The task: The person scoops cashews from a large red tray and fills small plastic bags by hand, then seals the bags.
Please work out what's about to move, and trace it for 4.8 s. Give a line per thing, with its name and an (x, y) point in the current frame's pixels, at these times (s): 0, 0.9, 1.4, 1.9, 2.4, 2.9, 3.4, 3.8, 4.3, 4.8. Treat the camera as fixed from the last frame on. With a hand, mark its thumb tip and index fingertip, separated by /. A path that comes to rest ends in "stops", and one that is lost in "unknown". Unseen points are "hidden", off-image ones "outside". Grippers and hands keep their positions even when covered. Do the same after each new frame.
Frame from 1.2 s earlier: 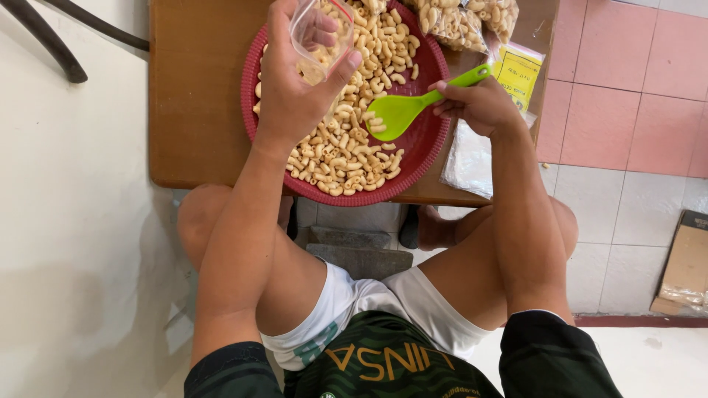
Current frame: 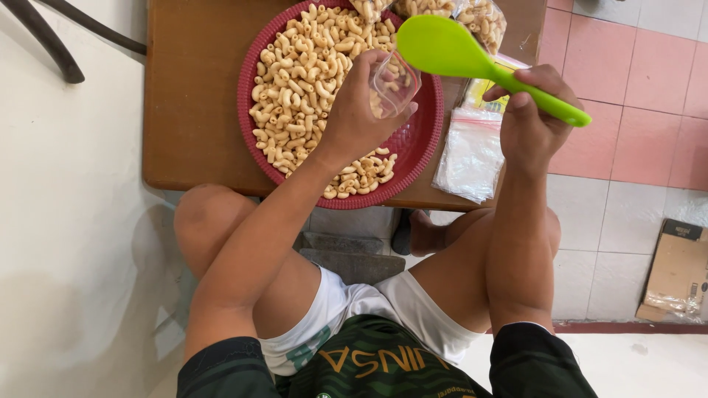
green plastic spoon: (470, 62) (405, 94) (407, 93) (418, 90) (405, 98) (431, 75) (512, 81) (534, 78) (456, 86) (421, 79)
small clear zip bag with red strip: (392, 86) (341, 50) (335, 50) (340, 49) (343, 49) (350, 56) (401, 99) (403, 92) (345, 46) (352, 56)
left hand: (418, 108)/(391, 60) (373, 62)/(337, 13) (369, 64)/(330, 14) (371, 64)/(337, 17) (374, 66)/(340, 17) (379, 74)/(345, 24) (422, 117)/(402, 68) (425, 112)/(402, 62) (375, 56)/(336, 11) (379, 69)/(344, 19)
right hand: (521, 98)/(518, 76) (425, 82)/(420, 83) (438, 74)/(429, 83) (446, 68)/(438, 80) (429, 76)/(421, 86) (486, 45)/(464, 54) (594, 55)/(557, 72) (601, 82)/(572, 86) (465, 90)/(467, 83) (425, 115)/(424, 89)

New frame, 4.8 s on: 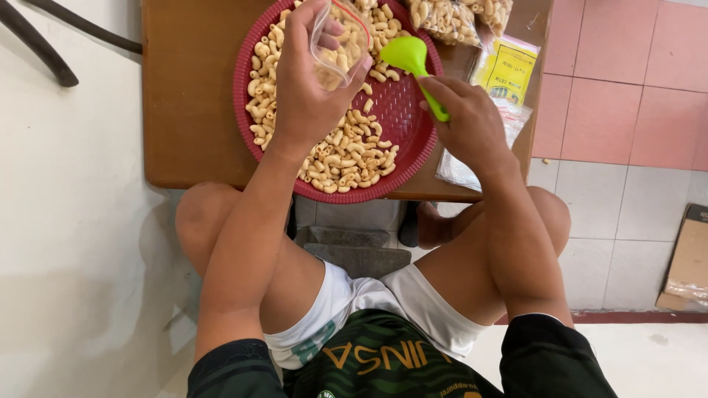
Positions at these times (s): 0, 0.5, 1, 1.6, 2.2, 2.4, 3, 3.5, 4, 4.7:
green plastic spoon: (416, 66) (409, 83) (407, 71) (418, 99) (414, 106) (429, 92) (472, 55) (464, 71) (429, 110) (421, 94)
small clear zip bag with red strip: (338, 46) (332, 43) (332, 46) (340, 49) (340, 47) (342, 52) (377, 74) (365, 61) (359, 62) (353, 63)
left hand: (367, 58)/(327, 7) (362, 56)/(320, 5) (363, 59)/(321, 10) (369, 63)/(329, 11) (368, 63)/(328, 10) (369, 68)/(333, 15) (400, 95)/(375, 44) (390, 78)/(362, 28) (385, 79)/(357, 29) (380, 83)/(348, 30)
right hand: (422, 105)/(420, 77) (410, 107)/(413, 89) (414, 102)/(412, 77) (429, 95)/(426, 94) (444, 67)/(434, 90) (479, 48)/(453, 70) (549, 93)/(522, 67) (499, 55)/(482, 73) (441, 85)/(456, 113) (471, 50)/(446, 72)

